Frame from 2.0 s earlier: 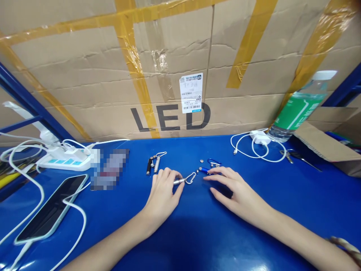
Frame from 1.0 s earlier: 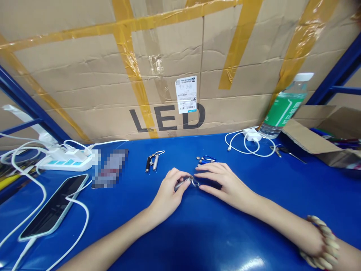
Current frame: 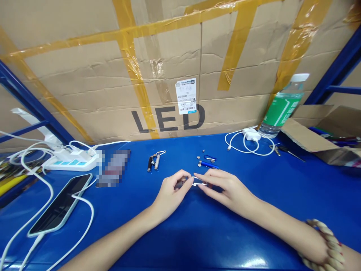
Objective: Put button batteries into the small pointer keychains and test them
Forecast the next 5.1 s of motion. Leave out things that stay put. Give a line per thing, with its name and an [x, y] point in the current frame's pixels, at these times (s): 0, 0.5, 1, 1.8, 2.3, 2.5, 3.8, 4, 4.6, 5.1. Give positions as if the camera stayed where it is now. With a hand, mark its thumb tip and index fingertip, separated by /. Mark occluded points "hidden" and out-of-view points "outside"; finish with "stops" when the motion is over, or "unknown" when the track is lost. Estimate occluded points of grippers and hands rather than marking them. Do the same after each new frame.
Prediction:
silver pointer body: [182, 181] [185, 185] [186, 183] [193, 189] [192, 189] [191, 189] [194, 185] [194, 187] [182, 175] [179, 172]
silver carabiner cap: [199, 181] [198, 186] [199, 180] [213, 158] hidden hidden [210, 160] stops
left hand: [193, 177]/[192, 185] [196, 183]/[195, 188] [195, 182]/[197, 186] [199, 188]/[199, 194] [198, 189]/[199, 194] [197, 189]/[198, 193] [198, 186]/[199, 202] [199, 187]/[203, 200] [186, 176]/[189, 175] [180, 172]/[188, 171]
right hand: [202, 187]/[192, 178] [200, 190]/[196, 187] [203, 182]/[199, 184] [215, 161]/[211, 155] [199, 174]/[192, 160] [193, 164]/[191, 157] [197, 179]/[199, 184] [197, 179]/[200, 184] [207, 172]/[205, 174] [210, 170]/[206, 172]

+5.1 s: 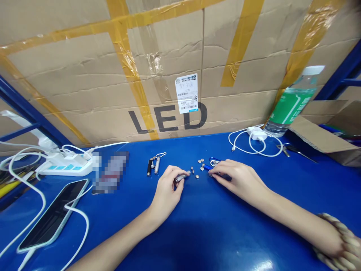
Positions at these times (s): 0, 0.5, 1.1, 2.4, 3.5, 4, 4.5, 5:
silver pointer body: [180, 178] [187, 178] [197, 176] [204, 169] stops
silver pointer body: [157, 165] [157, 165] hidden hidden [192, 187] [185, 180] [188, 187] [192, 186]
silver carabiner cap: [161, 154] [161, 154] [161, 154] [171, 158] [200, 190] [196, 183] [200, 187] [200, 186]
left hand: [182, 177]/[190, 176] [187, 184]/[193, 179] [170, 171]/[169, 160] [173, 172]/[175, 165] [195, 186]/[199, 188] [186, 176]/[192, 188] [194, 184]/[197, 193] [196, 186]/[201, 192]
right hand: [214, 174]/[209, 176] [207, 185]/[203, 184] [202, 201]/[192, 187] [206, 187]/[198, 181] [202, 194]/[198, 190] [201, 191]/[192, 181] [201, 197]/[191, 189] [204, 192]/[200, 194]

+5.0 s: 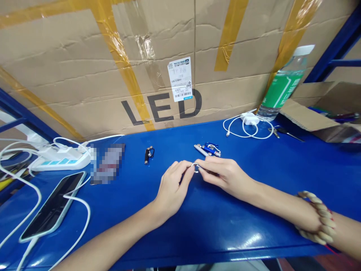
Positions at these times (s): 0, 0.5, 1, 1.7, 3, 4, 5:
silver carabiner cap: hidden [198, 156] [208, 142] hidden hidden hidden hidden
silver pointer body: [189, 169] [191, 170] [196, 175] [192, 168] [187, 170] [183, 166] [201, 159]
left hand: [193, 167]/[197, 173] [195, 170]/[198, 176] [199, 175]/[199, 183] [198, 170]/[199, 173] [194, 169]/[196, 167] [184, 163]/[186, 159] [173, 159]/[167, 144]
right hand: [200, 171]/[197, 175] [204, 162]/[194, 154] [209, 150]/[202, 145] [209, 148]/[205, 147] [209, 158]/[206, 158] [202, 170]/[198, 165] [207, 159]/[201, 158]

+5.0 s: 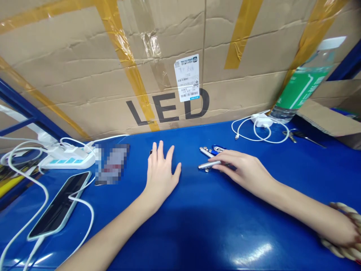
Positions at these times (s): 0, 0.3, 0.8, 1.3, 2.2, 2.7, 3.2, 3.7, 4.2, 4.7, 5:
silver pointer body: [209, 165] [206, 180] [206, 163] stops
black carabiner cap: [155, 153] [155, 152] [181, 157] [179, 158] [200, 173] [205, 174] [205, 173] [209, 174] [207, 179] [206, 172] [204, 175]
left hand: [178, 162]/[172, 146] [172, 161]/[164, 152] [178, 165]/[188, 158] [174, 160]/[173, 152] [205, 169]/[199, 174] [200, 164]/[198, 177] [202, 170]/[200, 173] [208, 176]/[202, 185] [203, 167]/[198, 174] [203, 167]/[202, 177] [204, 171]/[203, 181]
right hand: [215, 165]/[208, 162] [212, 184]/[209, 181] [217, 169]/[208, 169] [215, 171]/[208, 172] [204, 177]/[202, 183] [207, 169]/[201, 169] [207, 170]/[203, 170] [209, 174]/[205, 172] [204, 184]/[203, 179] [206, 173]/[199, 165] [205, 176]/[197, 168]

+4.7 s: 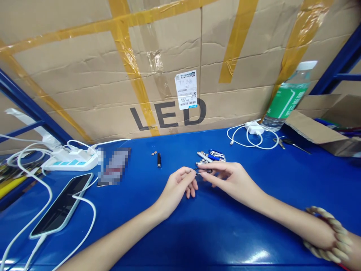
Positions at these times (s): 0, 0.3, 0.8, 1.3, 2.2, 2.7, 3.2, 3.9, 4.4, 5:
black pointer body: [159, 160] [159, 160] [159, 160] [159, 160] [159, 160] [159, 160] [159, 160] [168, 161] [188, 164] [190, 167]
left hand: [199, 168]/[198, 178] [200, 173]/[199, 182] [195, 176]/[198, 186] [198, 178]/[202, 187] [204, 181]/[204, 181] [202, 176]/[206, 186] [189, 167]/[190, 166] [167, 163]/[176, 158] [181, 165]/[185, 159] [184, 163]/[184, 163]
right hand: [202, 174]/[196, 168] [201, 178]/[194, 170] [202, 182]/[200, 184] [204, 180]/[199, 180] [210, 162]/[205, 154] [214, 161]/[209, 156] [210, 167]/[204, 165] [219, 160]/[215, 159] [216, 163]/[212, 161] [213, 167]/[208, 167]

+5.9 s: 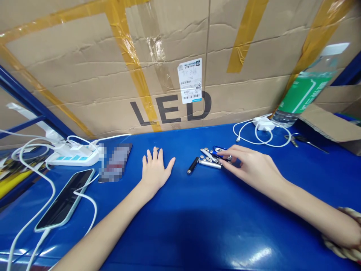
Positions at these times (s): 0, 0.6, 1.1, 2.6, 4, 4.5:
black pointer body: [193, 166] [193, 166] [193, 166] [181, 156] [184, 166] [184, 166]
button battery: [158, 148] [163, 148] [169, 146] stops
button battery: [154, 150] [154, 150] [154, 150] [154, 150] [192, 160] hidden
left hand: [173, 158]/[161, 149] [172, 156]/[161, 147] [192, 169]/[193, 155] [181, 160]/[184, 159] [191, 164]/[197, 162] [192, 165]/[197, 163]
right hand: [223, 159]/[218, 155] [223, 160]/[217, 156] [220, 162]/[215, 160] [204, 184]/[193, 167] [196, 161]/[195, 161] [195, 166]/[190, 165]

